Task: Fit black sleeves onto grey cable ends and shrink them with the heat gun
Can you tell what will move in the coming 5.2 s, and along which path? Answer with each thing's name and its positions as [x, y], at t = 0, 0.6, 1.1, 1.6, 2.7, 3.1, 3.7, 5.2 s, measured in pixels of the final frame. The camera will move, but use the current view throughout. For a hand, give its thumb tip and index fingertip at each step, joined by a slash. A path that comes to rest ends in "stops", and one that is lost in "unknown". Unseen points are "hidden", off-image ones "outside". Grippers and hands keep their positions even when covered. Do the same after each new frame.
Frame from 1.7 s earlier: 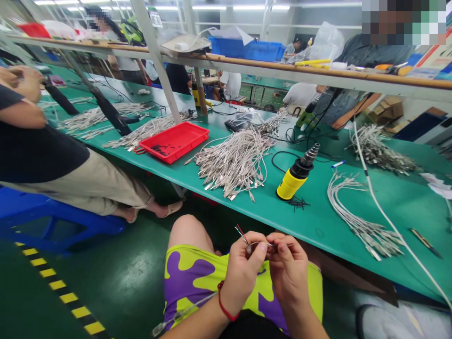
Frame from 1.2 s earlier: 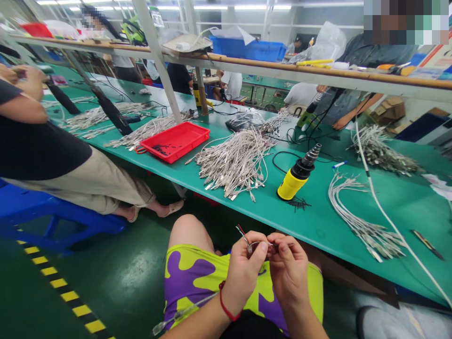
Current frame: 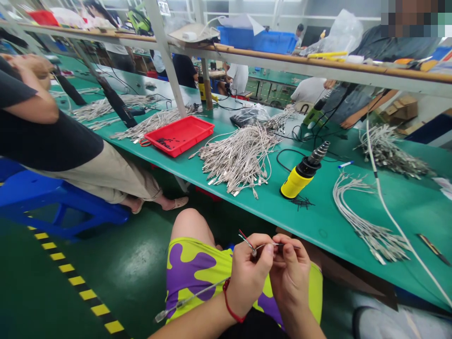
grey cable: [210, 287] [211, 287] [212, 286] [270, 214] [301, 183] [292, 173] [307, 175] [281, 192]
left hand: [270, 246]/[276, 250] [270, 245]/[275, 250] [270, 240]/[274, 244] [284, 217]/[278, 221] [304, 183]/[297, 186] [299, 172]/[289, 175] [311, 173]/[301, 176] [292, 181]/[293, 181]
right hand: [286, 246]/[286, 246] [285, 245]/[284, 245] [278, 240]/[278, 239] [287, 218]/[286, 216] [307, 188]/[304, 185] [298, 177]/[295, 174] [316, 184]/[311, 175] [289, 186]/[280, 186]

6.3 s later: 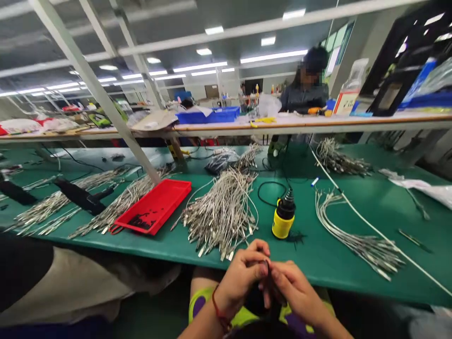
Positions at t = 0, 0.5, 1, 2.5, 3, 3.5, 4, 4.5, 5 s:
grey cable: [269, 278] [273, 274] [276, 272] [280, 307] [279, 308] [280, 310] [297, 278] [287, 252] [286, 249]
left hand: [270, 275]/[273, 280] [277, 273]/[284, 277] [276, 271]/[270, 259] [279, 276]/[272, 267] [278, 275]/[271, 271] [273, 270]/[271, 254] [271, 310]/[273, 321] [255, 273]/[257, 268] [255, 270]/[257, 268]
right hand: [272, 277]/[260, 292] [274, 285]/[266, 301] [276, 284]/[270, 292] [281, 281]/[279, 296] [281, 282]/[280, 301] [283, 278]/[278, 289] [327, 225]/[318, 226] [308, 198]/[302, 205] [299, 196]/[295, 204]

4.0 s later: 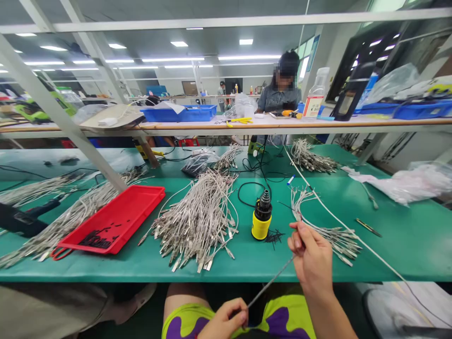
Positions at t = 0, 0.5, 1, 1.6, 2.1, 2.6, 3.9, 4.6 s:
grey cable: [272, 280] [263, 253] [262, 250] stops
left hand: [248, 315]/[250, 326] [233, 278]/[235, 272] stops
right hand: [297, 224]/[290, 225] [281, 198]/[276, 204] [272, 196]/[270, 204] [272, 196]/[269, 203] [272, 196]/[269, 203] [274, 197]/[270, 203] [279, 199]/[275, 202] [283, 200]/[278, 204]

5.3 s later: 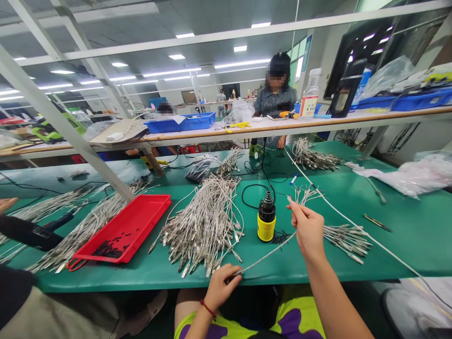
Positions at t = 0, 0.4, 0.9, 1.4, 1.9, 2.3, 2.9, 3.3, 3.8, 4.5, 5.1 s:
grey cable: [273, 250] outside outside outside [314, 275] [310, 270] [310, 269] [312, 269] [317, 272] [325, 276] outside
left hand: [241, 277]/[244, 273] [247, 264]/[252, 255] [248, 261]/[253, 261] [244, 254]/[254, 255] [279, 308]/[290, 313] [280, 311]/[291, 312] [280, 310]/[290, 311] [281, 313]/[291, 313] [283, 317]/[293, 317] [285, 318]/[293, 322] [257, 266]/[260, 261]
right hand: [294, 203]/[290, 207] [267, 243]/[271, 262] [256, 262]/[260, 284] [258, 260]/[252, 261] [276, 190]/[281, 201] [273, 191]/[280, 202] [272, 192]/[277, 201] [273, 194]/[279, 203] [276, 197]/[281, 206] [282, 203]/[289, 212] [259, 270]/[260, 267]

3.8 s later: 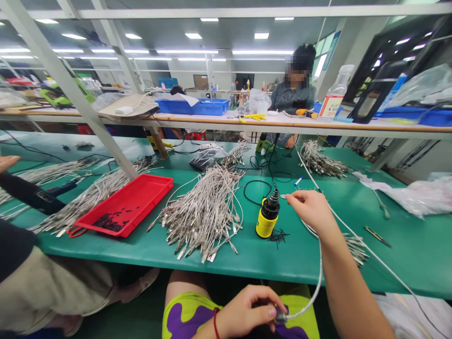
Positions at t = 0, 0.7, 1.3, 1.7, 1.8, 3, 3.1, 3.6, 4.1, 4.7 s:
grey cable: [321, 277] [329, 282] outside outside outside outside outside [256, 335] outside [238, 319]
left hand: [281, 314]/[289, 315] [282, 316]/[288, 320] [259, 262]/[261, 257] [255, 266]/[260, 267] [255, 273]/[260, 273] [254, 280]/[253, 284] [253, 278]/[253, 283] [250, 278]/[254, 278] [252, 286]/[258, 283] [196, 272]/[195, 286]
right hand: [286, 196]/[289, 205] [293, 202]/[298, 213] [263, 265]/[262, 263] [263, 281]/[261, 281] [265, 287]/[261, 287] [262, 297]/[256, 292] [262, 294]/[256, 288] [259, 287]/[254, 279] [260, 288]/[254, 284] [219, 233]/[217, 240]

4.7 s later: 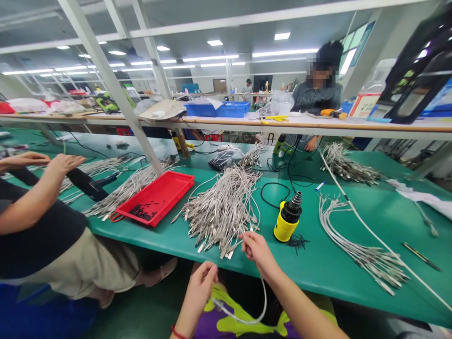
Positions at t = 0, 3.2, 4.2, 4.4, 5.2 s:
grey cable: [260, 316] [238, 306] [263, 288] [262, 289] [289, 288]
right hand: [240, 231]/[238, 237] [259, 273]/[248, 287] [296, 251]/[300, 254] [298, 254]/[302, 258] [317, 277]/[317, 274]

